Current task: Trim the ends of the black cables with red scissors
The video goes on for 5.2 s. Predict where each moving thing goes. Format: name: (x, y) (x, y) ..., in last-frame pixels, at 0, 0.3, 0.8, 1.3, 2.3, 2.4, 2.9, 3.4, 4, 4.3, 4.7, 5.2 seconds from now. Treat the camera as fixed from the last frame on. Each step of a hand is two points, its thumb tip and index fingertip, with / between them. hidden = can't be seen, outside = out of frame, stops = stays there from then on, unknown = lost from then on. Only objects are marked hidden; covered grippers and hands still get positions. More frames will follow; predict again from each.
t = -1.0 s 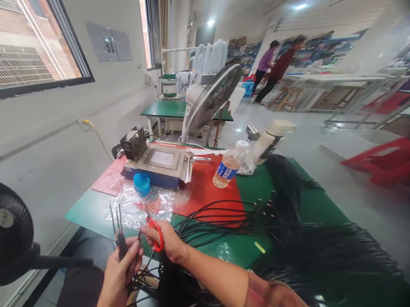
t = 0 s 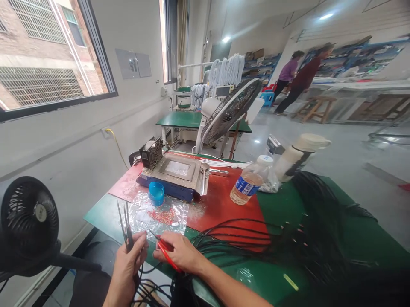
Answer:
red-handled scissors: (165, 252) (166, 251) (168, 248) (171, 239) (171, 241) (171, 242) (171, 242) (172, 241) (173, 236) (173, 234) (170, 240) (171, 241)
bunch of black cables: (129, 241) (132, 241) (134, 238) (137, 241) (143, 247) stops
right hand: (152, 256)/(162, 255) (156, 252)/(174, 253) (161, 251)/(177, 251) (160, 237)/(171, 247) (160, 236)/(165, 253) (160, 237)/(164, 253) (161, 234)/(163, 254) (161, 236)/(162, 251) (162, 233)/(161, 243) (162, 231)/(162, 240) (158, 239)/(164, 249) (160, 238)/(162, 251)

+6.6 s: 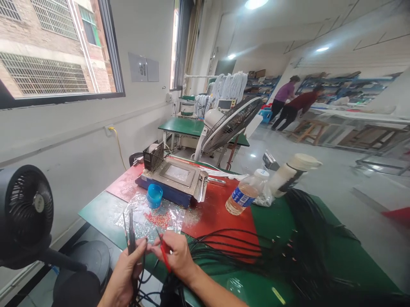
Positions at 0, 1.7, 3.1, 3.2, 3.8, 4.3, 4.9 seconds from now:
red-handled scissors: (164, 250) hidden (199, 213) (194, 208) (170, 192) (163, 193) (165, 192)
bunch of black cables: (131, 244) hidden hidden (120, 240) (127, 222) stops
single black cable: hidden hidden (181, 242) (171, 241) (151, 233) stops
right hand: (152, 248)/(155, 250) (147, 252)/(154, 250) (189, 200)/(186, 200) (183, 198)/(181, 199) (164, 187)/(165, 190) (160, 188)/(160, 192) (160, 188)/(161, 191)

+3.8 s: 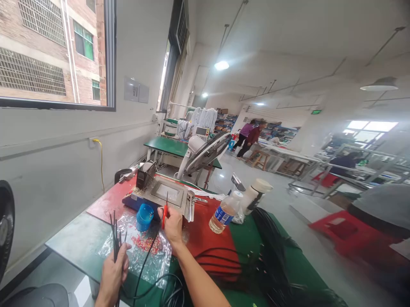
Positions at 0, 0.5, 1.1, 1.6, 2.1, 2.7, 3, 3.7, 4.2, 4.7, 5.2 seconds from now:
red-handled scissors: (165, 212) (156, 214) (158, 213) (152, 215) (157, 213) (183, 185) (181, 185) stops
single black cable: (145, 260) (139, 261) (141, 262) (138, 263) (142, 263) (155, 251) (154, 251) stops
right hand: (160, 207)/(159, 210) (154, 209)/(152, 213) (154, 208)/(154, 212) (152, 211)/(152, 218) (153, 210)/(152, 213) (179, 182)/(180, 185) (177, 184)/(178, 187) stops

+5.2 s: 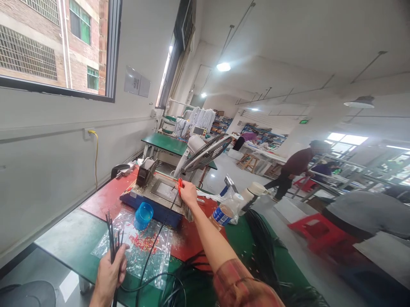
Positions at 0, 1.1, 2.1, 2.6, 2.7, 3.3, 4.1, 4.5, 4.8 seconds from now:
red-handled scissors: (180, 185) (178, 185) (164, 203) (155, 215) (156, 216) (143, 288) (154, 294) stops
bunch of black cables: (114, 251) (114, 252) (114, 253) (107, 258) (104, 276) (99, 297) (104, 287) stops
single black cable: (151, 252) (151, 253) (131, 249) (120, 246) (126, 256) (113, 282) (127, 273) stops
left hand: (127, 244)/(127, 245) (125, 245)/(127, 246) (127, 245)/(128, 248) (121, 250)/(119, 267) (123, 265)/(122, 274) (126, 279)/(130, 281) (134, 271)/(128, 268) (135, 270)/(129, 268) (132, 273)/(126, 272)

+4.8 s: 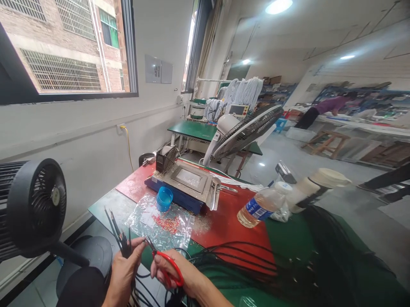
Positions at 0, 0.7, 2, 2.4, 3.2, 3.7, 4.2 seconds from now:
right hand: (156, 253)/(150, 280) (156, 254)/(153, 279) (154, 257)/(153, 281) (154, 256)/(153, 282) (153, 258)/(152, 282) (153, 257)/(151, 283) (151, 260)/(148, 284)

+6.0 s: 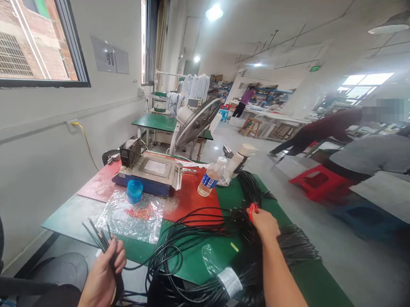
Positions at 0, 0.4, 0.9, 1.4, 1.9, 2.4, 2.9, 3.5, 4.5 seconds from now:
red-handled scissors: (252, 211) (178, 220) (144, 228) (148, 235) (147, 241) (147, 238) (151, 227) (150, 232) (148, 233)
bunch of black cables: (110, 252) (115, 253) (120, 245) (114, 243) (113, 242) (114, 240) (118, 245) stops
single black cable: (199, 215) (159, 237) (131, 237) (129, 236) (129, 230) (129, 229) (136, 235) (137, 237) (139, 240)
left hand: (120, 237)/(118, 245) (131, 243)/(129, 243) (135, 238)/(131, 250) (129, 233)/(128, 244) (128, 230)/(129, 234) (130, 229)/(130, 231) (136, 237)/(134, 236) (137, 239)/(137, 238) (139, 242)/(140, 239)
right hand: (247, 202)/(250, 210) (168, 215)/(168, 220) (132, 235)/(132, 239) (137, 240)/(143, 240) (139, 245)/(153, 240) (140, 240)/(155, 238) (141, 223)/(144, 237) (139, 234)/(143, 245) (138, 231)/(143, 243)

